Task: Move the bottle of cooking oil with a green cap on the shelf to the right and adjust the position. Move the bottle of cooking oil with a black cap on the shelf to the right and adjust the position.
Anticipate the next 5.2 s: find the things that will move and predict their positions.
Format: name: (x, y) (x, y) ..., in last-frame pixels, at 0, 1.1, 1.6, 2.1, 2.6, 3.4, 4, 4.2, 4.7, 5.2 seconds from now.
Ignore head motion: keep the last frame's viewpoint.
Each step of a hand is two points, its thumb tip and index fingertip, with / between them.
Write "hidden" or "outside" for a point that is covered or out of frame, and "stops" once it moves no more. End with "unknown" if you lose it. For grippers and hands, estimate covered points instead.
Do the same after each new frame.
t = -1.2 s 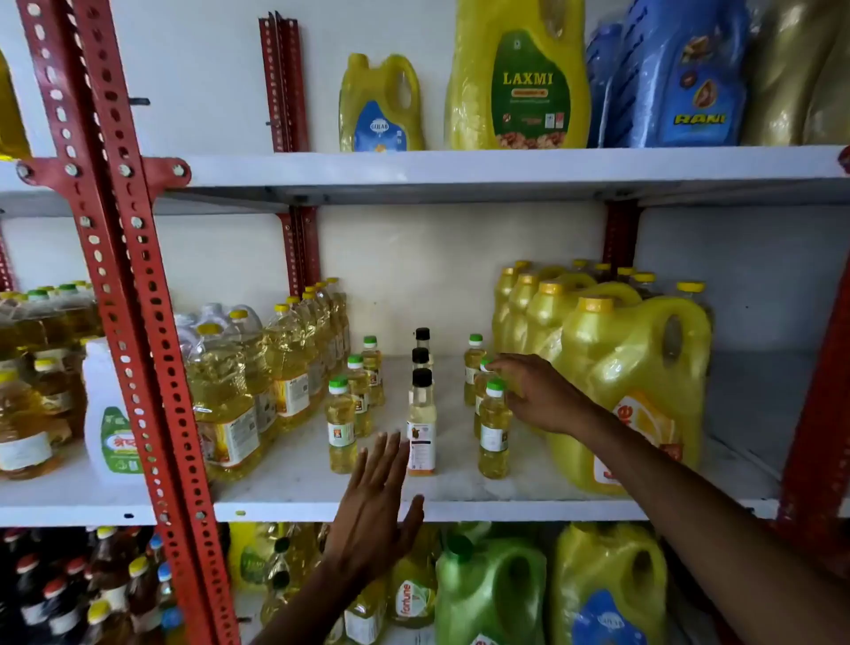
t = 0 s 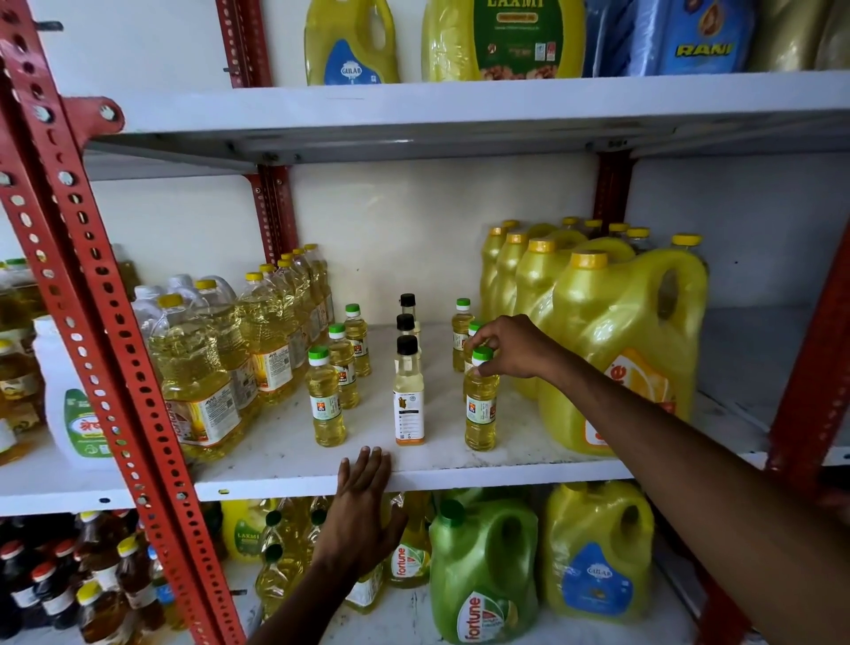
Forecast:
small green-capped oil bottle: (481, 402) (493, 415) (494, 417) (465, 411) stops
black-capped oil bottle with white label: (409, 394) (409, 394) (409, 394) (409, 394) (405, 395) (399, 399) (403, 405) (407, 407) stops
left hand: (408, 506)/(389, 452) (405, 507)/(387, 452) (405, 509)/(385, 456) (384, 512)/(371, 456) (324, 493)/(307, 462) (328, 496)/(308, 460) (333, 502)/(310, 459) stops
right hand: (475, 379)/(470, 350) (488, 384)/(480, 357) (485, 389)/(478, 359) (426, 374)/(431, 310) (425, 356)/(394, 343) (391, 368)/(390, 346) (400, 372)/(391, 352) (402, 374)/(395, 353) (400, 378)/(395, 359) (400, 384)/(390, 355)

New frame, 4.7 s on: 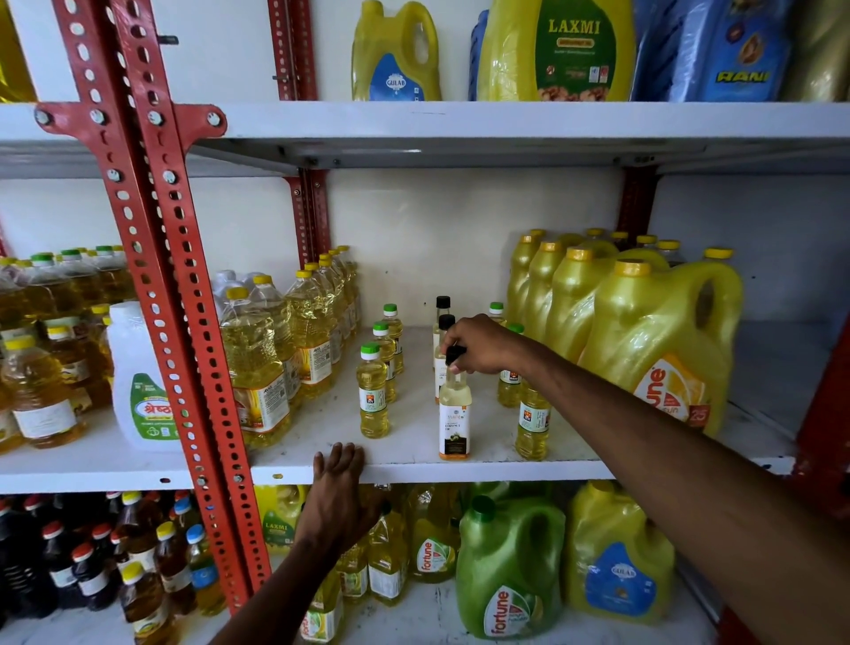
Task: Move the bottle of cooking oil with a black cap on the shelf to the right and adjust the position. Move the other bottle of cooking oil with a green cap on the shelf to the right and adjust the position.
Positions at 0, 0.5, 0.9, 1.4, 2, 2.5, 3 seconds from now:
small green-capped oil bottle: (372, 392) (372, 392) (372, 392) (372, 392) (378, 396) (378, 404) (374, 413)
left hand: (386, 487)/(359, 449) (387, 489)/(360, 445) (352, 487)/(332, 436) (336, 482)/(326, 440) (343, 486)/(325, 439) stops
right hand: (453, 374)/(446, 356) (454, 379)/(442, 352) (394, 370)/(382, 337) (384, 360)/(361, 346) (365, 361)/(367, 348) (369, 375)/(368, 358) (364, 383)/(364, 368)

